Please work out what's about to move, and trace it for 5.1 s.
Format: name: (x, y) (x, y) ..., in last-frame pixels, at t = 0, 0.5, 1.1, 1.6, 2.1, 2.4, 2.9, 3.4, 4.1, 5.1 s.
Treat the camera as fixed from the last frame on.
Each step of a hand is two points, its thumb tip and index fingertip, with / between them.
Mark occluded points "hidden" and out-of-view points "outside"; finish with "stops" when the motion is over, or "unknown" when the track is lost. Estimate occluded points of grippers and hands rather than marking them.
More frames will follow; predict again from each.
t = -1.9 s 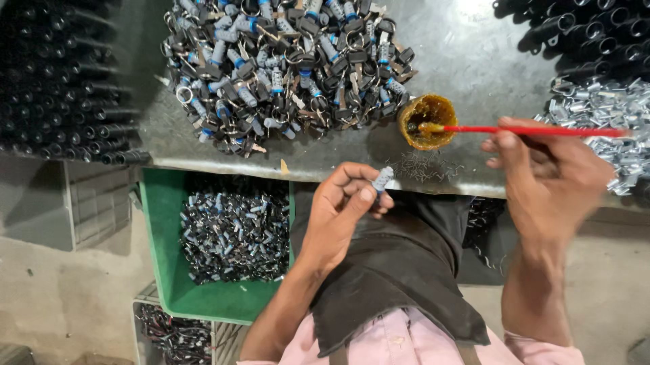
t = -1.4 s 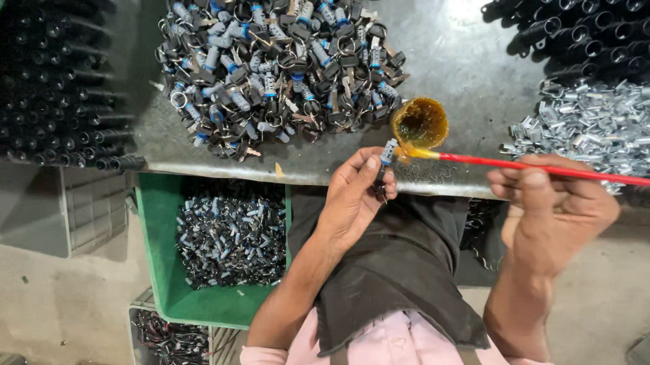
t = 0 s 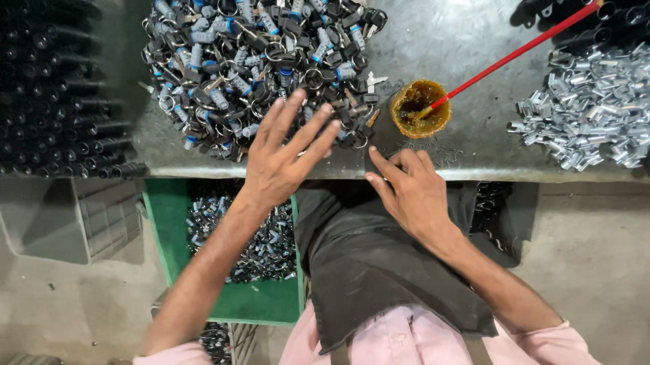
red-handled brush: (510, 58) (510, 58) (510, 58) (510, 58) (506, 68) (517, 117) (509, 147) (515, 110) stops
gray lock cylinder with keys: hidden (326, 202) (350, 195) (361, 197) (356, 180) (371, 165) (375, 165) hidden hidden hidden
gray lock cylinder with keys: hidden hidden hidden hidden hidden hidden hidden hidden (313, 161) (358, 184)
left hand: (325, 149)/(333, 122) (313, 187)/(342, 182) (346, 193)/(355, 179) (355, 198)/(365, 188) (350, 193)/(354, 181) (360, 170)/(367, 160) (357, 166)/(370, 157) (259, 240)/(260, 236) (308, 163)/(326, 161) (366, 183)/(356, 186)
right hand: (369, 179)/(371, 152) (367, 187)/(371, 177) (369, 193)/(375, 187) (374, 198)/(379, 192) (468, 87)/(472, 75) (490, 108)/(492, 96) (501, 133)/(499, 132) (384, 193)/(380, 170) (382, 181)/(377, 169) (377, 205)/(383, 200)

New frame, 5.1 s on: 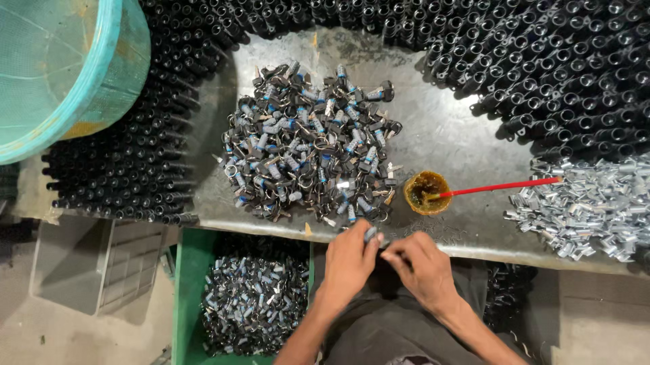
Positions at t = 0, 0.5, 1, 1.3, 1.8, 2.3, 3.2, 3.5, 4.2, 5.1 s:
red-handled brush: (492, 189) (492, 189) (492, 189) (492, 189) (500, 211) (487, 171) (487, 171) (487, 171) (496, 195) (499, 204)
gray lock cylinder with keys: (371, 235) (381, 240) (385, 247) (385, 245) (392, 211) hidden hidden hidden hidden hidden
gray lock cylinder with keys: hidden hidden hidden hidden hidden hidden (367, 247) (381, 248) (390, 211) (356, 289)
left hand: (378, 234)/(368, 237) (377, 243)/(382, 236) (375, 248)/(386, 241) (373, 250)/(380, 240) (380, 212)/(389, 211) (304, 262)/(294, 257) (362, 247)/(370, 239) (371, 247)/(384, 243) (379, 214)/(386, 209) (350, 287)/(355, 278)
right hand: (386, 255)/(393, 250) (392, 245)/(396, 240) (397, 254)/(402, 247) (457, 213)/(487, 187) (493, 205)/(491, 206) (400, 257)/(397, 236) (380, 253)/(382, 246) (390, 259)/(401, 249) (485, 184)/(486, 182) (473, 193)/(475, 186)

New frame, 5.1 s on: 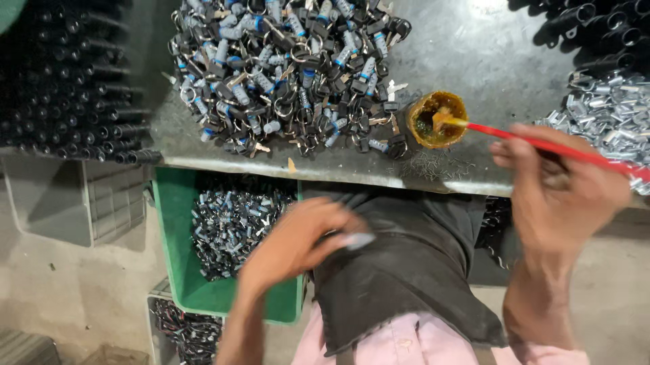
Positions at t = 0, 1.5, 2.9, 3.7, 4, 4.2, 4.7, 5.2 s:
red-handled brush: (548, 146) (542, 121) (538, 154) (526, 133) stops
gray lock cylinder with keys: (384, 147) (374, 189) (388, 141) hidden hidden hidden hidden hidden
gray lock cylinder with keys: (333, 136) (333, 136) (333, 136) (333, 136) (337, 137) (327, 157) (374, 189) (381, 192)
left hand: (349, 238)/(355, 228) (370, 193)/(377, 180) (374, 146)/(383, 140) (304, 189)/(299, 174) (340, 145)/(331, 139) (330, 158)/(320, 151) (367, 192)/(376, 177) (372, 194)/(383, 184)
right hand: (519, 131)/(523, 121) (384, 197)/(391, 192) (535, 151)/(533, 146) (400, 175)/(401, 154) (376, 184)/(381, 155) (374, 187)/(373, 165) (390, 197)/(397, 190) (394, 198)/(399, 191)

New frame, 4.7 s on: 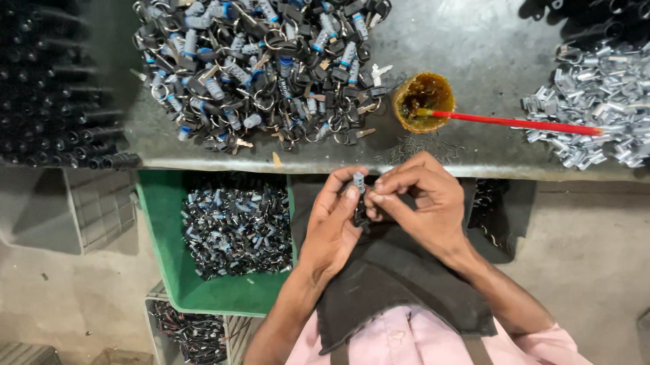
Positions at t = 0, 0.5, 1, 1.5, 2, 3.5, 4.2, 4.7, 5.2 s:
red-handled brush: (510, 123) (510, 123) (510, 123) (510, 68) (532, 142) (535, 73) stops
gray lock cylinder with keys: (360, 189) (368, 191) (355, 189) (385, 175) (381, 148) hidden hidden hidden hidden
gray lock cylinder with keys: hidden hidden hidden hidden hidden (273, 167) (318, 163) (384, 122) (327, 163)
left hand: (354, 190)/(363, 174) (359, 192)/(371, 181) (349, 196)/(353, 181) (378, 187)/(378, 172) (368, 153)/(377, 145) (262, 160)/(268, 156) (336, 156)/(332, 142) (385, 121)/(387, 86) (342, 147)/(342, 131)
right hand: (379, 194)/(384, 187) (382, 194)/(386, 187) (459, 162)/(501, 128) (491, 75)/(501, 55) (549, 137)/(542, 136) (349, 163)/(348, 147) (402, 178)/(383, 178) (397, 187)/(372, 189) (395, 189)/(375, 186)

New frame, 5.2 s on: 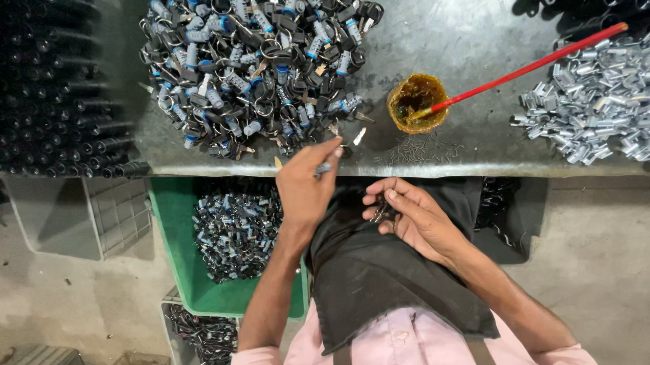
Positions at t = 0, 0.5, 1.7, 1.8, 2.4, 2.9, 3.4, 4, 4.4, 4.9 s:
gray lock cylinder with keys: (323, 168) (297, 184) (325, 146) (328, 136) (333, 131) (340, 118) (306, 141) (313, 194) (348, 204) (387, 200)
bunch of black-headed keys: (384, 210) (380, 207) (393, 209) (393, 209) (399, 209) outside hidden hidden hidden hidden
black-headed key on a ring: (342, 150) (322, 165) (344, 156) (344, 156) (344, 156) (344, 156) (344, 156) hidden hidden hidden
left hand: (337, 152)/(337, 137) (315, 165)/(314, 159) (329, 136)/(323, 113) (331, 127)/(322, 104) (337, 119)/(331, 87) (345, 113)/(339, 84) (326, 143)/(323, 129) (321, 193)/(318, 185) (354, 211)/(364, 196) (381, 205)/(390, 193)
right hand: (390, 192)/(372, 190) (391, 188)/(364, 186) (399, 195)/(379, 191) (398, 195)/(379, 191) (412, 189)/(387, 187) outside unknown

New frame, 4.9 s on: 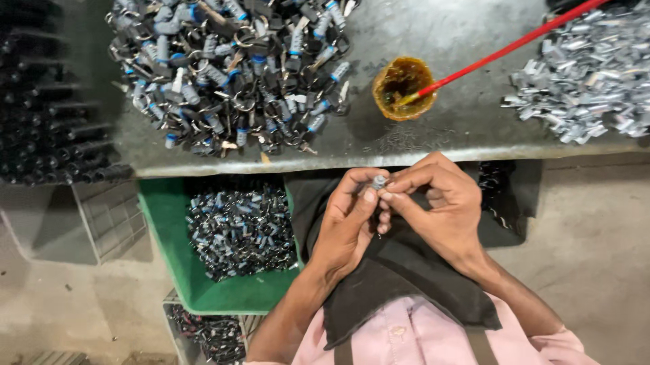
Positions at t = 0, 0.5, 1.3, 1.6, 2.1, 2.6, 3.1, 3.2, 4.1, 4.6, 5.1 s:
red-handled brush: (501, 53) (501, 53) (501, 53) (501, 53) (501, 53) (513, 87) (526, 130) (525, 135) (508, 76) stops
gray lock cylinder with keys: (378, 187) (379, 187) (380, 186) (381, 186) (388, 194) (359, 182) (369, 137) (373, 143) hidden hidden hidden
gray lock cylinder with keys: hidden hidden hidden hidden hidden hidden hidden hidden (280, 163) (313, 183) (354, 185)
left hand: (371, 192)/(380, 179) (367, 192)/(379, 179) (372, 191)/(384, 176) (371, 191)/(384, 175) (377, 196)/(392, 183) (351, 188)/(353, 172) (353, 145)/(365, 137) (356, 150)/(369, 140) (282, 165)/(290, 155) (314, 185)/(330, 178) (347, 190)/(357, 175)
right hand: (388, 193)/(394, 185) (391, 198)/(396, 187) (397, 194)/(403, 186) (397, 192)/(405, 185) (396, 197)/(412, 174) (475, 78)/(480, 68) (526, 127)/(515, 130) (510, 120)/(506, 123) (375, 177)/(365, 156) (374, 175)/(357, 163) (361, 190)/(368, 181)

